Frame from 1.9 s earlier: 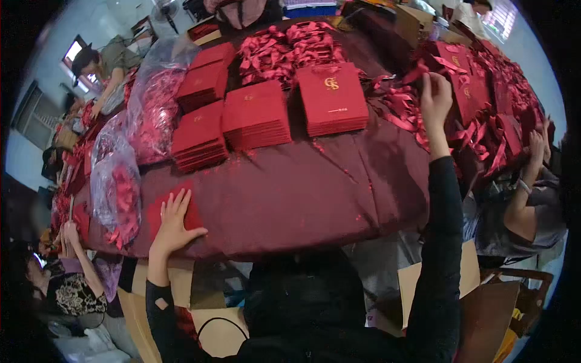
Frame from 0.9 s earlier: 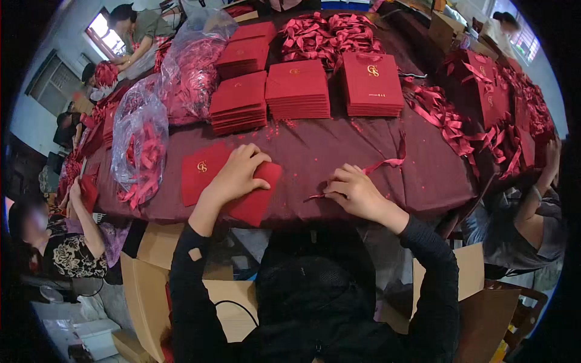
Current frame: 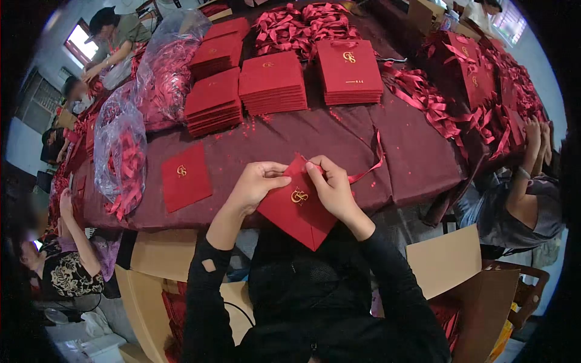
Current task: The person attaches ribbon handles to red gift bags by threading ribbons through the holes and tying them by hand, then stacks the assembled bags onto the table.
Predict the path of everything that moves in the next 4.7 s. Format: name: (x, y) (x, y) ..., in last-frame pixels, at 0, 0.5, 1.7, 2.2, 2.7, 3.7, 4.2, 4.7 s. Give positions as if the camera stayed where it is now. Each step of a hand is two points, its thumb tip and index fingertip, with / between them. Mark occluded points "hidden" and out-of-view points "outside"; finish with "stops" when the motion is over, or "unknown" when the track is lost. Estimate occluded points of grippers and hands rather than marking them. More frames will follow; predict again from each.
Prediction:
red gift bag with gold logo: (300, 204) (305, 208) (315, 203) (312, 197) (312, 197) (317, 197) (320, 189) (317, 190)
red satin ribbon: (368, 171) (366, 173) (369, 172) (369, 182) (361, 180) (349, 161) (343, 180) (351, 175)
left hand: (289, 179)/(294, 171) (291, 181)/(295, 173) (297, 171)/(305, 169) (292, 163)/(297, 166) (262, 143)/(265, 145) (295, 202)/(282, 187) (292, 195)/(276, 193) (282, 193)/(279, 189)
right hand: (309, 165)/(308, 166) (303, 180)/(307, 178) (309, 179)/(313, 174) (312, 175)/(313, 167) (314, 177)/(314, 171) (314, 182)/(316, 174) (379, 201)/(380, 194) (365, 204)/(360, 207)

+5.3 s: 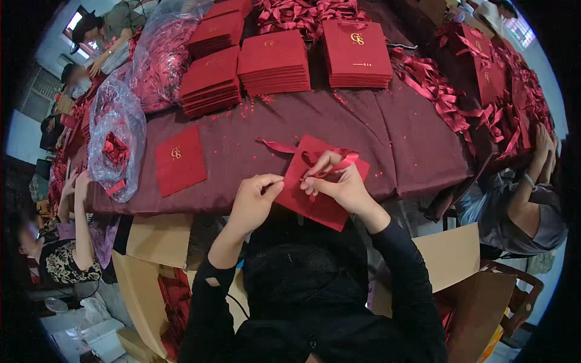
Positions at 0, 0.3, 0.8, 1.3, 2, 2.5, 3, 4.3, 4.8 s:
red gift bag with gold logo: (321, 183) (322, 183) (324, 181) (334, 172) (320, 175) (324, 171) (325, 175) (306, 160) (309, 178)
red satin ribbon: (339, 162) (333, 169) (321, 170) (333, 174) (313, 173) (266, 166) (294, 154) (277, 107) (280, 115)
red satin ribbon: hidden hidden hidden hidden hidden hidden hidden (417, 70) (368, 128)
left hand: (280, 185)/(283, 181) (280, 185)/(282, 180) (283, 185)/(285, 180) (294, 187)/(297, 176) (276, 181)/(275, 179) (214, 161)/(215, 154) (279, 142)/(284, 137) (308, 156)/(288, 126) (298, 156)/(276, 136)
right hand: (309, 180)/(311, 175) (300, 190)/(303, 188) (294, 188)/(297, 186) (306, 187)/(309, 184) (304, 202)/(308, 172) (310, 213)/(310, 173) (309, 174)/(302, 163) (406, 81)/(404, 75) (313, 164)/(314, 156)

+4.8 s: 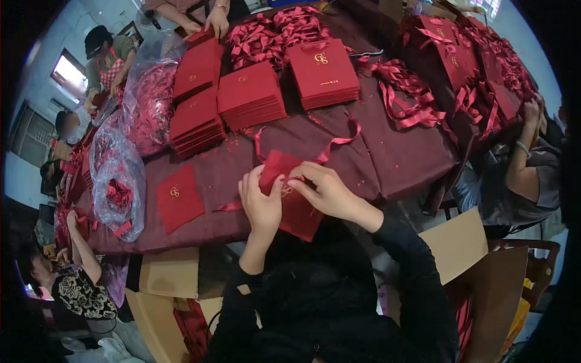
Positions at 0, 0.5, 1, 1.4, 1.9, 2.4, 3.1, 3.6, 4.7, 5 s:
red gift bag with gold logo: (293, 198) (294, 202) (296, 201) (301, 204) (305, 199) (303, 200) (302, 198) (301, 185) (305, 194) (305, 193)
red satin ribbon: (258, 145) (257, 153) (255, 153) (260, 152) (257, 154) (258, 151) (261, 154) (269, 141) (266, 148) (267, 148)
red satin ribbon: (338, 142) (331, 150) (327, 153) (334, 150) (325, 152) (325, 152) (320, 155) (328, 165) (293, 177) (295, 178)
left hand: (281, 179)/(259, 165) (265, 180)/(265, 173) (266, 180)/(267, 172) (270, 180)/(269, 173) (280, 179)/(287, 181) (260, 172)/(260, 169) (270, 217)/(259, 207) (270, 196)/(259, 180) (269, 200)/(269, 196) (270, 201)/(271, 197)
right hand: (293, 184)/(293, 177) (284, 178)/(287, 179) (275, 180)/(283, 179) (277, 176)/(284, 177) (288, 175)/(293, 173) (285, 178)/(295, 170) (287, 176)/(297, 171) (372, 176)/(378, 173) (283, 199)/(285, 197) (284, 197)/(286, 198)

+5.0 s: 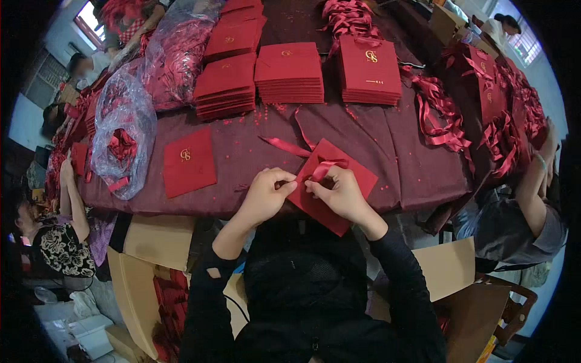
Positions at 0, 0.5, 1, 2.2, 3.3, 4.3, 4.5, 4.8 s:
red gift bag with gold logo: (331, 186) (334, 183) (338, 183) (390, 72) (381, 60) (374, 62) stops
red gift bag with gold logo: (189, 162) (189, 162) (189, 162) (189, 162) (189, 162) (267, 174) (282, 169) (288, 174)
red satin ribbon: (302, 130) (304, 131) (303, 131) (381, 28) (376, 37) (368, 38) stops
red satin ribbon: (324, 168) (316, 168) (320, 172) (347, 15) (385, 41) (379, 41) stops
red satin ribbon: hidden hidden hidden hidden hidden (428, 85) (411, 121) (386, 149)
left hand: (293, 186)/(294, 182) (293, 185)/(295, 177) (294, 189)/(299, 183) (290, 124)/(297, 112) (359, 59)/(348, 49) (278, 187)/(256, 159) (304, 175)/(283, 148) (285, 163)/(266, 138)
right hand: (309, 185)/(311, 186) (302, 186)/(315, 188) (304, 190)/(320, 189) (422, 52)/(421, 57) (350, 61)/(357, 62) (421, 87)/(427, 91) (373, 122)/(372, 111) (322, 160)/(320, 153)

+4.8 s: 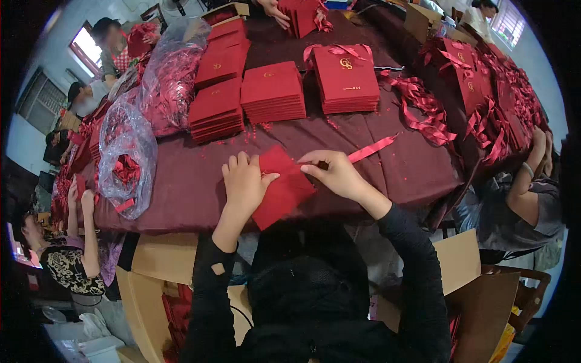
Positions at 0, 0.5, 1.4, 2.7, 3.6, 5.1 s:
red gift bag with gold logo: (277, 186) (284, 203) (297, 202) (307, 194) (308, 190) (311, 191)
red satin ribbon: (363, 152) (348, 158) (330, 145) (335, 157) (334, 173) (303, 181)
left hand: (273, 176)/(254, 155) (274, 181)/(272, 173) (282, 181)/(282, 170) (242, 149)/(246, 154) (283, 199)/(269, 186) (272, 198)/(272, 191)
right hand: (304, 169)/(302, 164) (294, 185)/(296, 179) (294, 178)/(300, 177) (298, 173)/(304, 168) (366, 188)/(369, 182) (284, 195)/(290, 194)

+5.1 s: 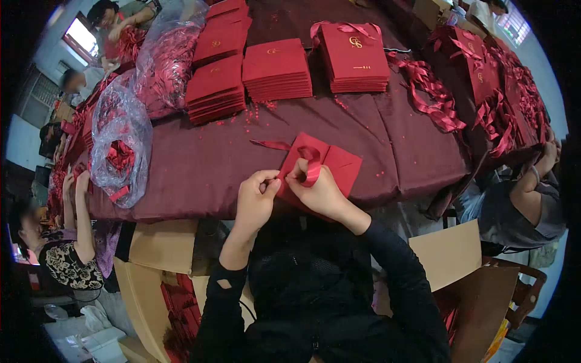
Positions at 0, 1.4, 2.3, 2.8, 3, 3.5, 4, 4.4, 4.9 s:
red gift bag with gold logo: (320, 174) (328, 171) (327, 176) (322, 156) (313, 155) (313, 165) (311, 169) stops
red satin ribbon: (311, 163) (279, 165) (293, 161) (285, 117) (272, 115) (270, 124) stops
red satin ribbon: hidden hidden hidden (429, 90) (431, 92) (426, 125) (410, 124) (400, 123) (362, 121)
left hand: (277, 182)/(277, 174) (241, 154)/(246, 137) (273, 129)/(276, 124) (317, 160)/(304, 139) (302, 141)/(281, 120) (306, 157)/(288, 136) (297, 155)/(291, 137) (287, 147)/(285, 135) (290, 145)/(291, 135)
right hand: (290, 179)/(297, 177) (296, 178)/(292, 163) (320, 209)/(312, 186) (400, 81)/(405, 83) (415, 94)/(418, 94) (386, 136)/(391, 128) (364, 143)/(363, 136) (352, 126)/(352, 121) (303, 145)/(304, 144)

